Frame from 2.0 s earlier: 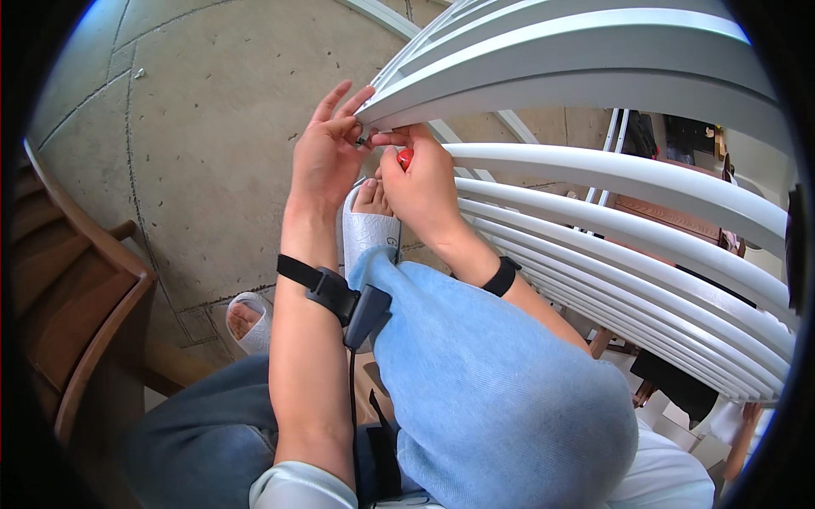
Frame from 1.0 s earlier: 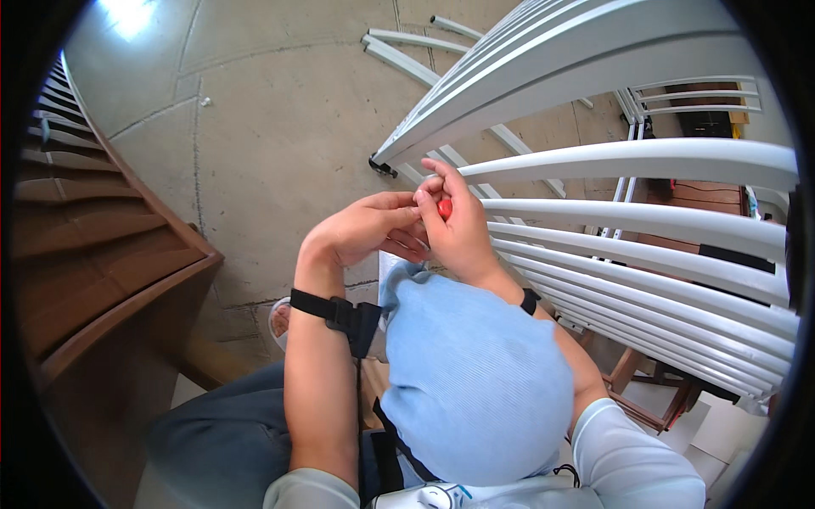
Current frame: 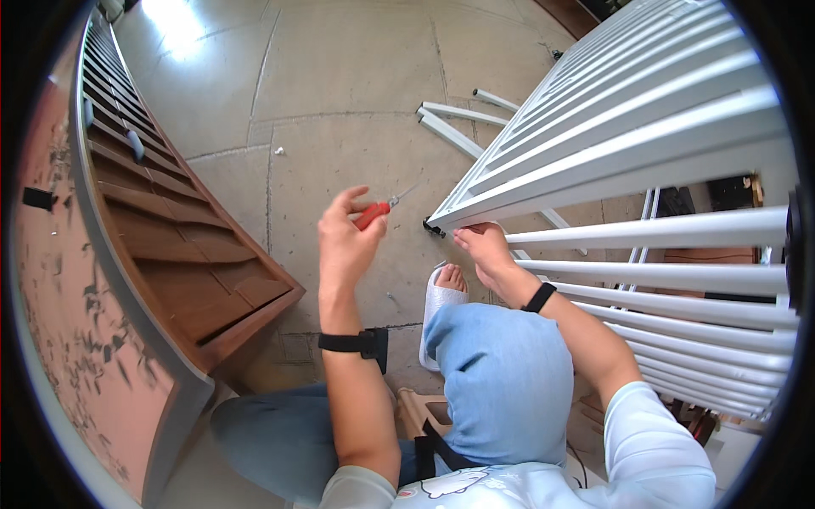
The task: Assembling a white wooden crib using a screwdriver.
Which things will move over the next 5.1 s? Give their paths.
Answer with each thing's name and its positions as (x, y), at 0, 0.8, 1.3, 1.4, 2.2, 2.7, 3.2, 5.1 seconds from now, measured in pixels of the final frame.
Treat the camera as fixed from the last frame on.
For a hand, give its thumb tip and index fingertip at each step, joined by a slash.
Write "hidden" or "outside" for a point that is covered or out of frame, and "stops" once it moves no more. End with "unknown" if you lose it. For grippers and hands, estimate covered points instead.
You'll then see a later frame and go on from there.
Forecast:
red-handled screwdriver: (385, 207) (352, 182) (362, 171) (363, 171) (357, 176) (371, 155) (363, 163) (374, 148)
left hand: (378, 216)/(365, 198) (319, 171)/(330, 174) (332, 156)/(341, 162) (334, 155)/(342, 161) (318, 163)/(336, 155) (316, 135)/(351, 127) (309, 145)/(339, 128) (343, 139)/(367, 130)
right hand: (458, 233)/(456, 223) (470, 265)/(467, 226) (469, 269)/(468, 226) (469, 269)/(466, 227) (470, 275)/(468, 227) stops

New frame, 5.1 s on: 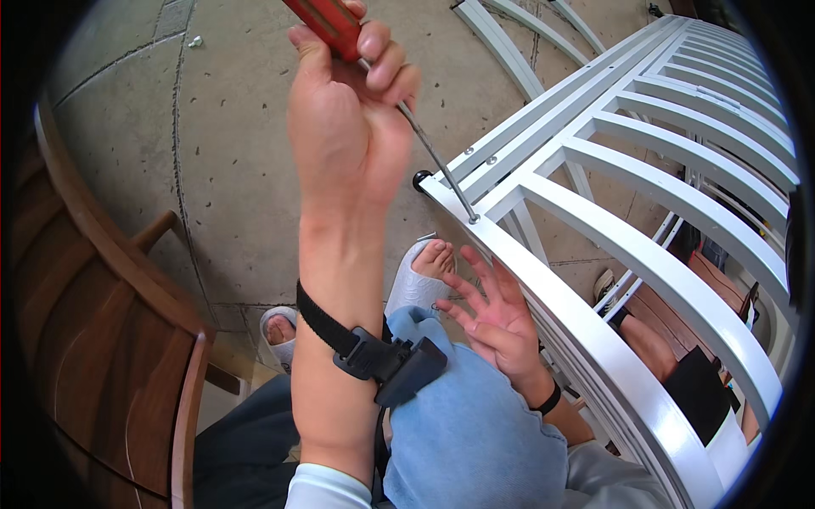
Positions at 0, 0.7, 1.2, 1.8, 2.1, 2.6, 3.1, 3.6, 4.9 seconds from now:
red-handled screwdriver: (363, 61) (323, 114) (341, 96) (319, 122) (331, 100) (323, 114) (345, 90) (408, 104) (321, 107)
left hand: (291, 33)/(354, 16) (219, 72)/(292, 83) (254, 6)/(280, 9) (232, 1)/(239, 50) (233, 2)/(287, 29) (241, 61)/(272, 49) outside/(276, 40) outside (238, 15)/(244, 41)

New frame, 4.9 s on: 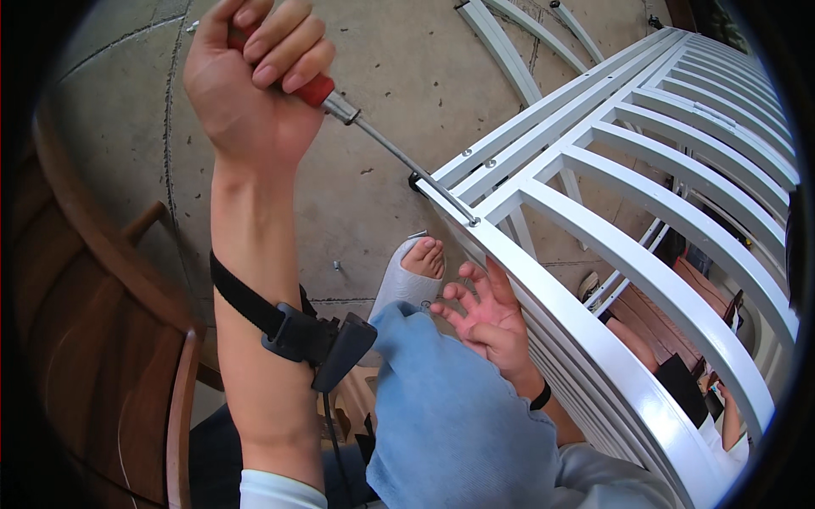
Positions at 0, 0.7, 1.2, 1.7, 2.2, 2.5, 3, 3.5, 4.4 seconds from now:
red-handled screwdriver: (326, 98) (363, 82) (261, 192) hidden hidden hidden (628, 478) (585, 484) (530, 404)
long metal bolt: (416, 234) (416, 234) (416, 234) hidden hidden hidden hidden hidden (558, 459)
left hand: outside/(251, 23) outside unknown
right hand: (466, 337)/(487, 248) (471, 338)/(487, 246) (457, 317)/(484, 247) (409, 233)/(411, 219) (386, 233)/(380, 226) (446, 280)/(443, 266) (546, 389)/(547, 385) (545, 408)/(546, 407) (561, 462)/(564, 460)

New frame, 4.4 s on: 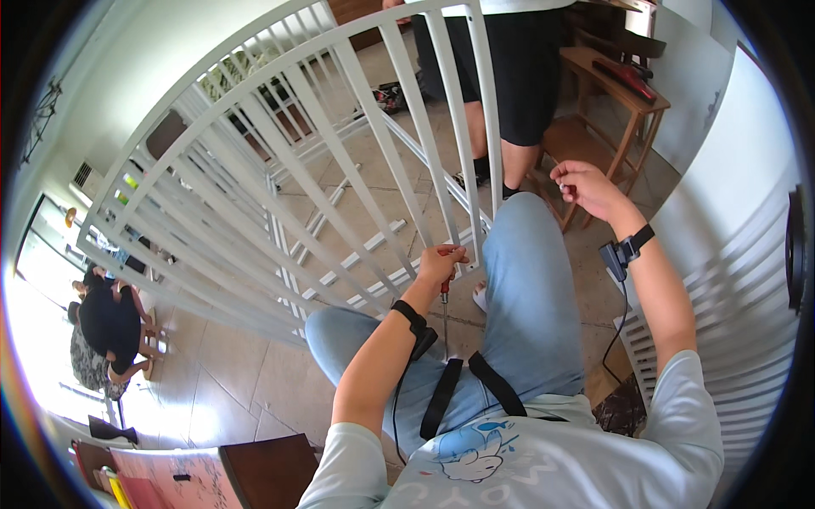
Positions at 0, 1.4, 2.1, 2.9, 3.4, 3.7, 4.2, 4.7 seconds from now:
red-handled screwdriver: (444, 284) (487, 250) (500, 260) (487, 263) (487, 280) (476, 305) (482, 283) (460, 268)
white slatted crib end panel: (350, 165) (350, 165) (350, 165) (395, 235) (403, 233) (410, 241) (427, 214) (364, 143)
long metal bolt: (562, 186) (506, 235) (505, 247) (489, 256) (490, 271) (475, 295) (476, 274) hidden
left hand: (464, 251)/(462, 250) (494, 243)/(491, 244) (507, 254)/(504, 256) (495, 257)/(492, 259) (493, 273)/(491, 277) (480, 298)/(476, 302) (485, 278)/(481, 281) (465, 263)/(462, 267)
right hand: (560, 181)/(554, 179) (507, 234)/(510, 236) (506, 250)/(507, 249) (491, 259)/(499, 243) (496, 253)/(503, 239) (493, 244)/(501, 229) (503, 229)/(511, 222) (506, 216)/(511, 213)

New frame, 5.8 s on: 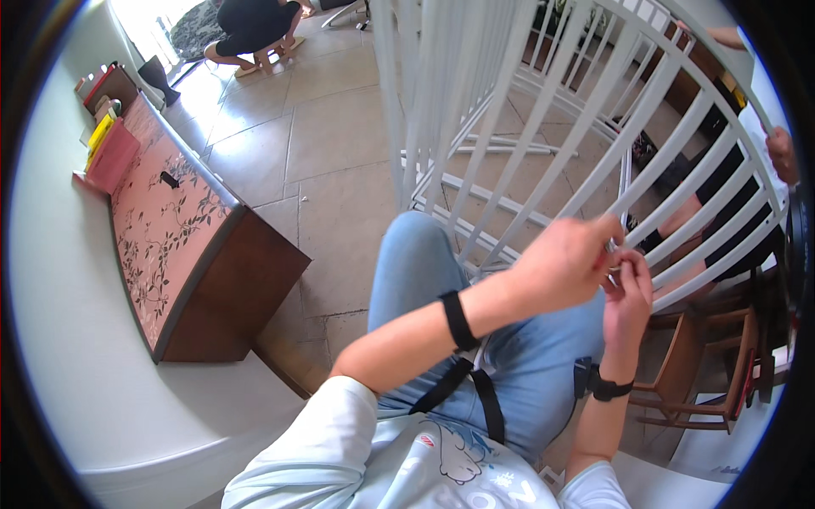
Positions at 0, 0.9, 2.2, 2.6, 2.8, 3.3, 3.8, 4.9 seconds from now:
red-handled screwdriver: (599, 261) (503, 256) (331, 183) (346, 198) stops
left hand: (605, 259)/(610, 244) (375, 167)/(388, 181) (316, 171)/(321, 181) (327, 187)/(335, 200) (320, 184)/(331, 197) (322, 181)/(333, 195) (320, 180)/(332, 195) (329, 184)/(340, 187)
right hand: (630, 259)/(625, 253) (490, 225)/(494, 247) (407, 214)/(408, 219) (411, 222)/(414, 221) (412, 218)/(415, 216) (409, 223)/(416, 217) stops

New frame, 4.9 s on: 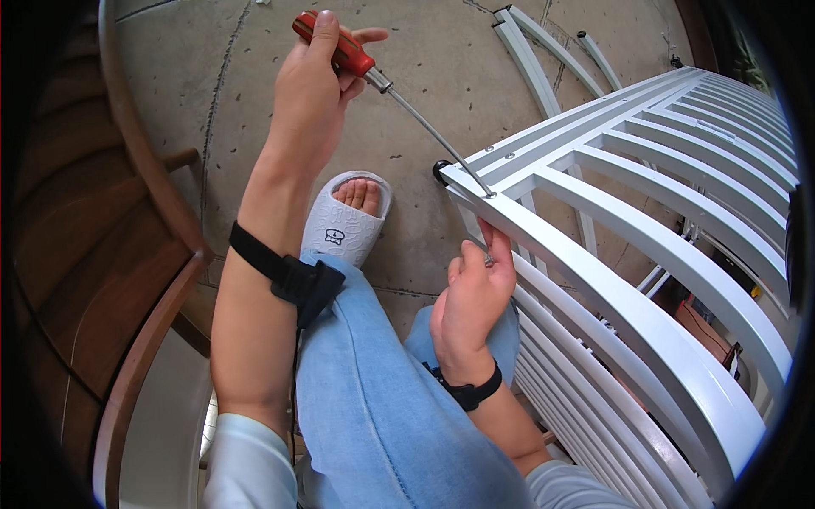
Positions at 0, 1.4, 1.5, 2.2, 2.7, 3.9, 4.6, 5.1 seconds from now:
red-handled screwdriver: (369, 73) (420, 56) (433, 52) (404, 54) (385, 182) (395, 228) hidden hidden
left hand: (331, 12)/(361, 31) outside/(412, 16) outside/(430, 4) outside/(396, 25) (392, 132)/(391, 171) (410, 197)/(397, 198) unknown
right hand: (469, 243)/(484, 211) (488, 243)/(489, 222) (491, 243)/(489, 223) (491, 236)/(487, 222) (440, 206)/(408, 218) (386, 274)/(392, 254) (475, 464)/(470, 453) (439, 463)/(438, 446)

